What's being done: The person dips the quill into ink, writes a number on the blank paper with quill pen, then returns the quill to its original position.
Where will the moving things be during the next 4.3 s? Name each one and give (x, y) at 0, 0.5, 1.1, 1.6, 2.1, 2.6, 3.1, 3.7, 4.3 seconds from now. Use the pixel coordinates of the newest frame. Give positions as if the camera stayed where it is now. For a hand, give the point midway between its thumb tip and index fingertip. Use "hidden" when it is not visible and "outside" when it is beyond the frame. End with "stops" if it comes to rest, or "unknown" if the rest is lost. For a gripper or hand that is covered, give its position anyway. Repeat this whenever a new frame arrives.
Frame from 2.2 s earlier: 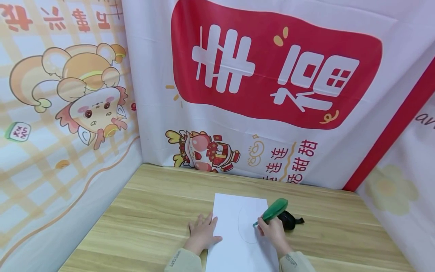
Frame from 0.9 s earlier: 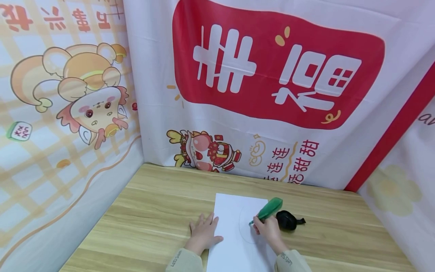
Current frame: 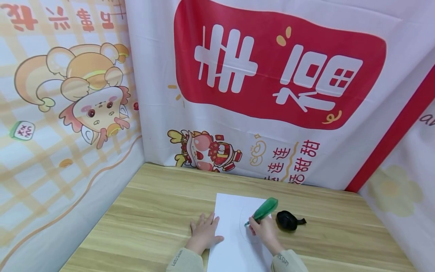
green feather quill pen: (263, 210) (261, 212) (260, 213) (259, 213) (259, 214) (260, 213) (267, 207) (275, 204) (283, 201)
right hand: (246, 219) (245, 221) (244, 222) (243, 223) (243, 224) (243, 223) (249, 215) (255, 211) (262, 207)

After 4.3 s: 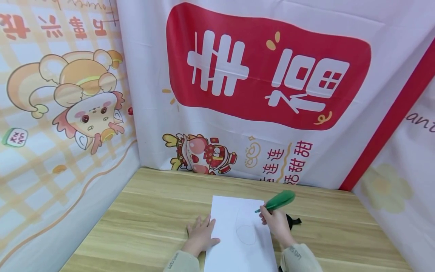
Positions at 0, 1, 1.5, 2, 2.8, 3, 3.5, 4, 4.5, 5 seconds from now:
green feather quill pen: (277, 201) (289, 199) (294, 199) (302, 199) (311, 199) (313, 201) (313, 206) (310, 213) (309, 219) (307, 230)
right hand: (257, 208) (268, 205) (274, 204) (282, 203) (291, 204) (293, 204) (296, 209) (297, 213) (298, 216) (297, 222)

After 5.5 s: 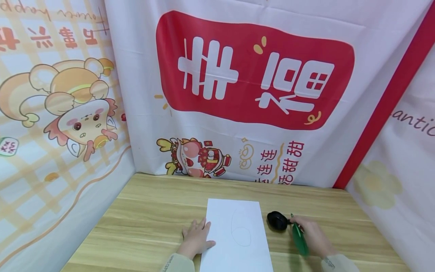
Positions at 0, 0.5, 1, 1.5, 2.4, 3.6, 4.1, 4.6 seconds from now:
green feather quill pen: (298, 236) (296, 243) (297, 247) (296, 248) stops
right hand: (287, 225) (287, 227) (289, 232) (289, 234) (289, 234) (290, 234) (289, 223) unknown

